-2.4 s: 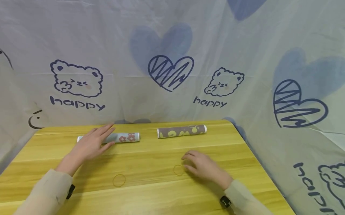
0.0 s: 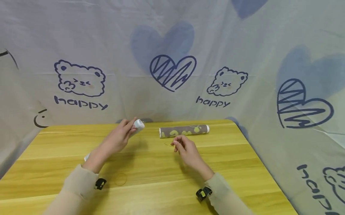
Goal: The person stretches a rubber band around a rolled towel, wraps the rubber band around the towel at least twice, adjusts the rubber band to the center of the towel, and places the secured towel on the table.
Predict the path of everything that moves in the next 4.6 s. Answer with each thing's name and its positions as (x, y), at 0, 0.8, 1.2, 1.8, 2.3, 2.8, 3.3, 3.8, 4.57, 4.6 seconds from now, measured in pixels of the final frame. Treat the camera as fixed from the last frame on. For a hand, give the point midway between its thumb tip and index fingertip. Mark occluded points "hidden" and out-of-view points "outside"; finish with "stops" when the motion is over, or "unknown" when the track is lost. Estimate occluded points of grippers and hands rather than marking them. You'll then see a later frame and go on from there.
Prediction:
light blue rolled towel with pink flowers: (114, 142) (144, 150) (142, 149) (149, 148) (147, 147) (144, 152) (141, 151) (143, 154) (145, 156) (145, 155)
yellow rubber band: (169, 144) (174, 135) (172, 136) (170, 133) (168, 130) (161, 132) (154, 138) (158, 140) (158, 136) (159, 136)
left hand: (137, 123) (161, 138) (163, 139) (163, 134) (159, 130) (154, 128) (146, 122) (152, 127) stops
right hand: (172, 140) (174, 127) (171, 130) (169, 131) (170, 129) (167, 132) (158, 141) (161, 144) (161, 139) (162, 138)

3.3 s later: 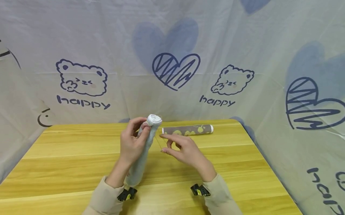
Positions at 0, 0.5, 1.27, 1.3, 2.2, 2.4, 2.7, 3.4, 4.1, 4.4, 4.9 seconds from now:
light blue rolled towel with pink flowers: (143, 152) (145, 155) (148, 157) (148, 157) (147, 156) (145, 152) (137, 148) (143, 151) (147, 151) (143, 146) (154, 144)
yellow rubber band: (157, 139) (161, 140) (161, 137) (161, 136) (160, 133) (156, 132) (152, 134) (150, 140) (158, 128) (152, 127) (172, 134)
left hand: (149, 123) (154, 127) (155, 126) (155, 125) (153, 123) (145, 119) (138, 116) (145, 119) (145, 119) (140, 117) (160, 128)
right hand: (161, 141) (164, 145) (164, 139) (164, 139) (166, 137) (168, 138) (170, 142) (153, 156) (175, 124) (168, 127) (180, 125)

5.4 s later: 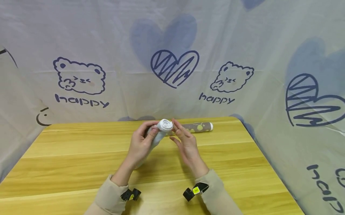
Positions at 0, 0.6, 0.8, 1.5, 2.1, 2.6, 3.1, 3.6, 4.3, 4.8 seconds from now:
light blue rolled towel with pink flowers: (153, 143) (140, 147) (143, 145) (152, 143) (150, 143) (149, 151) (148, 147) stops
yellow rubber band: (169, 133) (172, 138) (172, 141) (166, 138) (160, 134) (162, 133) stops
left hand: (159, 125) (167, 138) (172, 146) (164, 137) (156, 126) (157, 126) (153, 124) (154, 124) (151, 122) (151, 122)
right hand: (174, 123) (167, 129) (167, 130) (168, 136) (159, 144) (160, 144) (164, 135) (160, 141) (165, 138) (168, 142)

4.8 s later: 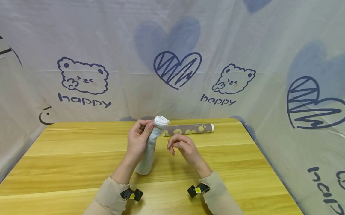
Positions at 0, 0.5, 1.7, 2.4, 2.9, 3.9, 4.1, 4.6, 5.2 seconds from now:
light blue rolled towel with pink flowers: (150, 148) (154, 151) (158, 152) (157, 146) (148, 141) (148, 142) (155, 145) (162, 157) (165, 164)
yellow rubber band: (162, 131) (164, 134) (170, 129) (167, 130) (173, 135) (169, 137) (167, 136) (170, 131) (174, 136)
left hand: (153, 123) (159, 125) (156, 124) (157, 124) (165, 133) (165, 135) (163, 132) (164, 131) (169, 134)
right hand: (170, 143) (164, 141) (176, 129) (173, 125) (173, 126) (167, 134) (169, 132) (176, 126) (177, 129)

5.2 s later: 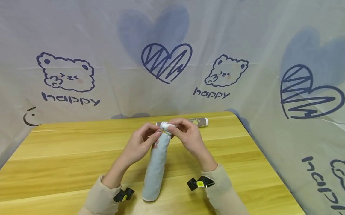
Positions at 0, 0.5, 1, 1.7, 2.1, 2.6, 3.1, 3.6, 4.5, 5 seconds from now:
light blue rolled towel with pink flowers: (157, 162) (156, 168) (156, 169) (153, 172) (146, 171) (167, 172) (148, 170) (149, 169) stops
yellow rubber band: (165, 133) (166, 135) (164, 138) (162, 140) (162, 139) (169, 138) (164, 139) stops
left hand: (160, 131) (162, 132) (161, 134) (157, 136) (158, 135) (164, 140) (160, 135) stops
right hand: (168, 125) (168, 127) (165, 129) (161, 126) (163, 133) (167, 130) (166, 132) (165, 130) stops

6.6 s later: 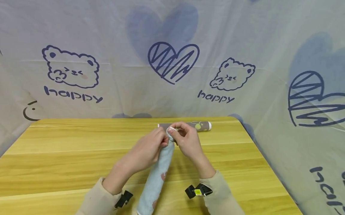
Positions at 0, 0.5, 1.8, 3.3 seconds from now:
light blue rolled towel with pink flowers: (158, 173) (153, 172) (152, 171) (146, 173)

